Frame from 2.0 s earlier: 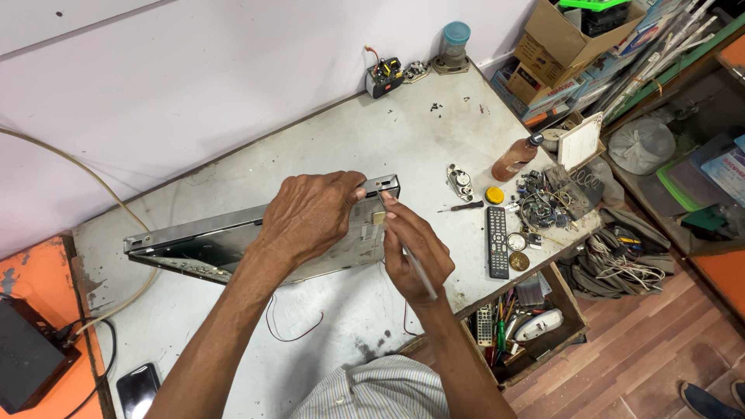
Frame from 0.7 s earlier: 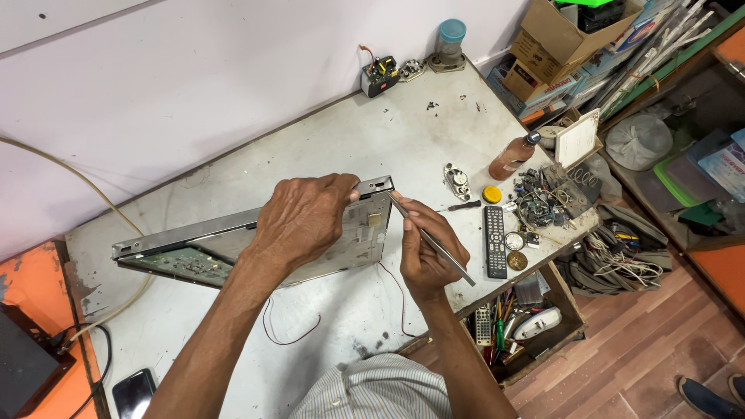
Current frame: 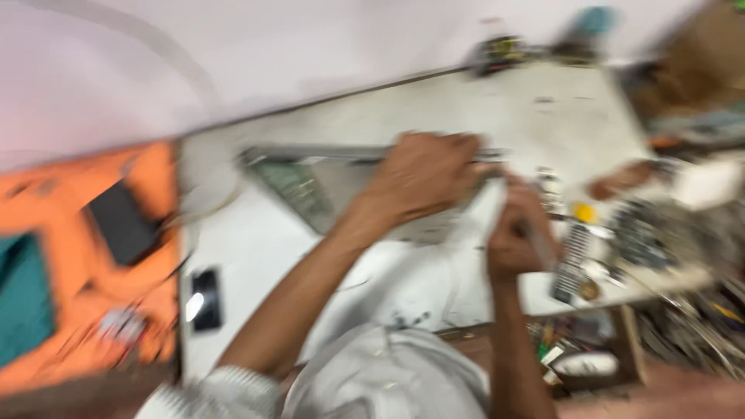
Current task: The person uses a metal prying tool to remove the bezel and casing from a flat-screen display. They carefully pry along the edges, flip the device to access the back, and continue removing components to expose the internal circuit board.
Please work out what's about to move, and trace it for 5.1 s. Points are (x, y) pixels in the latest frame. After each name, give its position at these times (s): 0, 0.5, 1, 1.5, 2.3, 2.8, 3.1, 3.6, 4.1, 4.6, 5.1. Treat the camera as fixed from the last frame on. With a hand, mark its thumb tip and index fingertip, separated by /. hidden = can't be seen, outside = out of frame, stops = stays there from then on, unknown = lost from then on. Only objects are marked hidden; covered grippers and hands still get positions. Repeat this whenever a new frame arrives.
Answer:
flat-screen LCD panel with metal back and green circuit board: (355, 192) (352, 193) (349, 197) (349, 196) (347, 197) (339, 192) (361, 200) (350, 193) (335, 193) (325, 198) (323, 199)
metal prying tool (tweezers): (533, 233) (552, 211) (551, 183) (542, 174) (535, 171) (551, 165) (556, 163) (567, 168) (374, 251) (267, 236) (265, 239)
left hand: (492, 170)/(469, 152) (489, 170)/(467, 156) (475, 174)/(447, 174) (474, 175)/(445, 177) (469, 176)/(441, 180) (441, 192)/(413, 181) (355, 193)/(338, 176) (277, 185)/(294, 156) (263, 177)/(290, 158) (251, 179)/(284, 162) (254, 178)/(284, 164)
right hand: (518, 196)/(516, 189) (524, 178)/(527, 174) (500, 174)/(505, 164) (494, 166)/(496, 160) (498, 171)/(501, 166) (504, 167)/(506, 159) (514, 167)/(515, 158) (526, 155)/(523, 153) (365, 211)/(364, 203) (261, 204)/(254, 196) (262, 208)/(252, 201)

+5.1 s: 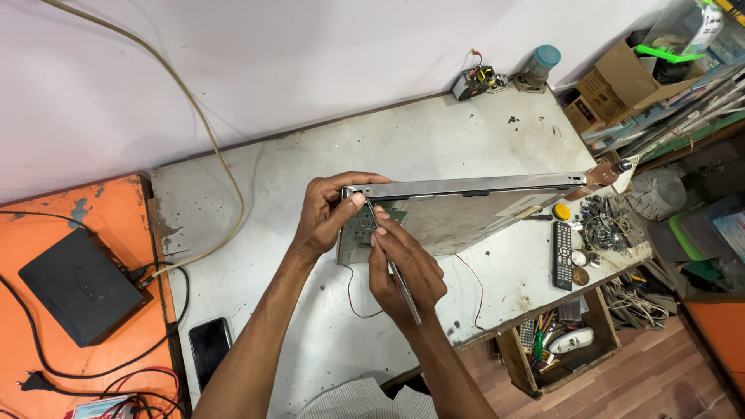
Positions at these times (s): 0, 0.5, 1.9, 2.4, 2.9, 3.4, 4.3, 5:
flat-screen LCD panel with metal back and green circuit board: (452, 218) (449, 215) (436, 217) (438, 217) (436, 225) (439, 235) (433, 254) (407, 332)
metal prying tool (tweezers): (396, 269) (389, 263) (568, 239) (563, 174) (569, 171) (570, 168) (562, 176) (530, 308)
left hand: (363, 202)/(384, 184) (362, 202)/(382, 184) (366, 200)/(382, 186) (374, 225)/(376, 180) (387, 236)/(384, 192) (391, 244)/(390, 211) (395, 280)/(425, 243) (389, 279)/(412, 279)
right hand: (376, 235)/(380, 228) (374, 228)/(375, 220) (549, 202)/(572, 181) (557, 145)/(565, 130) (563, 143)/(564, 133) (559, 138)/(560, 127) (546, 148)/(543, 133) (523, 298)/(545, 276)

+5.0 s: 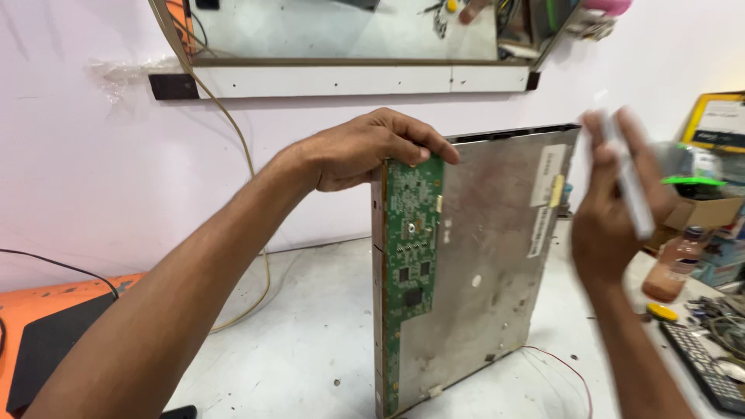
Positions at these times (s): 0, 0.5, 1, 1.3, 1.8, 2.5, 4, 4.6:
flat-screen LCD panel with metal back and green circuit board: (468, 265) (482, 270) (488, 264) (496, 259) (492, 252) (485, 260) (481, 248) (483, 250)
metal prying tool (tweezers): (625, 175) (491, 237) (482, 225) (483, 232) (546, 232) (468, 93) (482, 87) (490, 83)
left hand: (425, 157)/(453, 163) (440, 142)/(463, 135) (436, 165)/(450, 119) (433, 177)/(453, 123) (416, 191)/(415, 153) (413, 205)/(404, 186) (395, 280)/(387, 264) (382, 272)/(383, 265)
right hand: (601, 148)/(616, 121) (481, 221)/(456, 204) (468, 204)/(447, 200) (465, 210)/(451, 199) (521, 191)/(506, 174) (442, 93)/(443, 109) (444, 92)/(437, 111) (448, 91)/(439, 111)

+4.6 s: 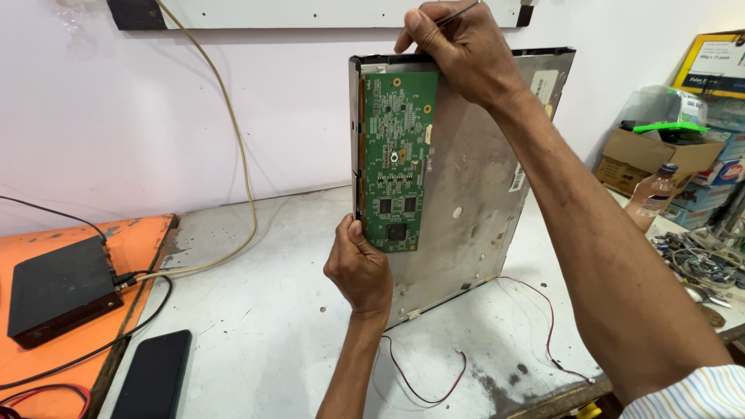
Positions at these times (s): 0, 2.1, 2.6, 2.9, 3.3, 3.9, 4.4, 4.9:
flat-screen LCD panel with metal back and green circuit board: (452, 190) (440, 196) (440, 196) (438, 190) (466, 203) (477, 207) stops
metal prying tool (tweezers): (449, 16) hidden hidden hidden (466, 39) (482, 43) (525, 45) (524, 49)
left hand: (355, 218)/(357, 215) (370, 322)/(360, 299) (366, 326)/(364, 309) (363, 323)/(361, 307) (360, 184)/(368, 173) (429, 63)/(416, 100) (440, 65)/(432, 81) (458, 45)/(427, 68)

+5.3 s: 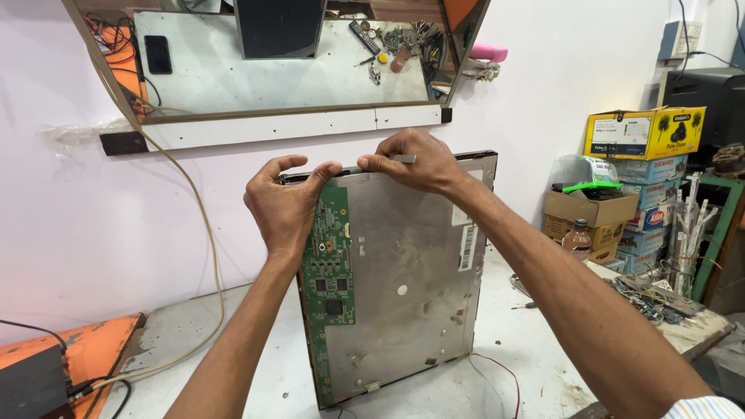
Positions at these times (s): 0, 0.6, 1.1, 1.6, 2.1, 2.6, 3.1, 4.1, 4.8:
metal prying tool (tweezers): (398, 158) (398, 157) (394, 164) (394, 164) (394, 170) (395, 169) (392, 165) (359, 208) (346, 225)
left hand: (340, 164)/(306, 164) (348, 172)/(302, 163) (358, 187)/(302, 154) (345, 187)/(319, 189) (349, 191)/(326, 200) (348, 190)/(324, 199) (348, 192)/(326, 203) (344, 186)/(325, 192) (330, 194)/(324, 200)
right hand: (360, 163)/(383, 175) (359, 167)/(388, 179) (360, 168)/(380, 175) (360, 172)/(373, 171) (363, 174)/(374, 177) (361, 175)/(370, 175) (358, 179)/(370, 177) (329, 195)/(318, 178) (324, 214)/(310, 202)

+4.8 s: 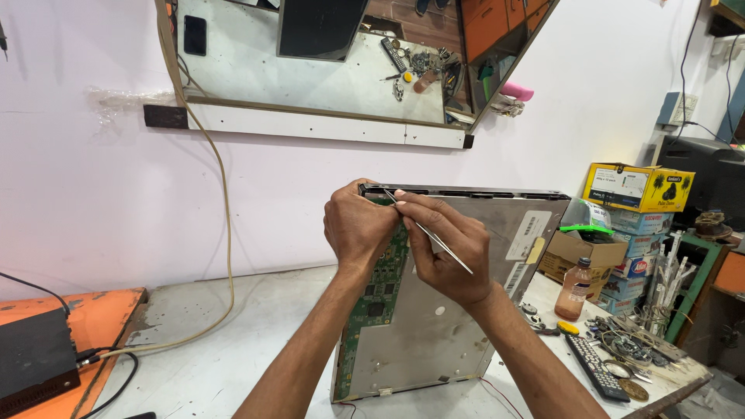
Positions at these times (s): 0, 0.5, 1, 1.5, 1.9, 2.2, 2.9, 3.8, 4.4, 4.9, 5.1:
metal prying tool (tweezers): (428, 230) (425, 237) (426, 144) (425, 230) (414, 237) (414, 228) (412, 155) (447, 213) (435, 206) (469, 189) (454, 206)
left hand: (395, 201)/(389, 205) (396, 198)/(387, 208) (420, 202)/(392, 208) (392, 197)/(383, 212) (393, 197)/(382, 212) (391, 196)/(378, 213) (407, 198)/(385, 208) (413, 196)/(388, 202) (402, 195)/(386, 204) (416, 198)/(387, 203) (416, 198)/(390, 202)
right hand: (407, 218)/(399, 205) (402, 218)/(393, 205) (407, 168)/(396, 164) (398, 215)/(387, 200) (388, 217)/(380, 204) (388, 213)/(377, 198) (393, 170)/(379, 169) (413, 201)/(403, 192) (405, 197)/(396, 189) (431, 184)/(421, 175) (422, 197)/(413, 190)

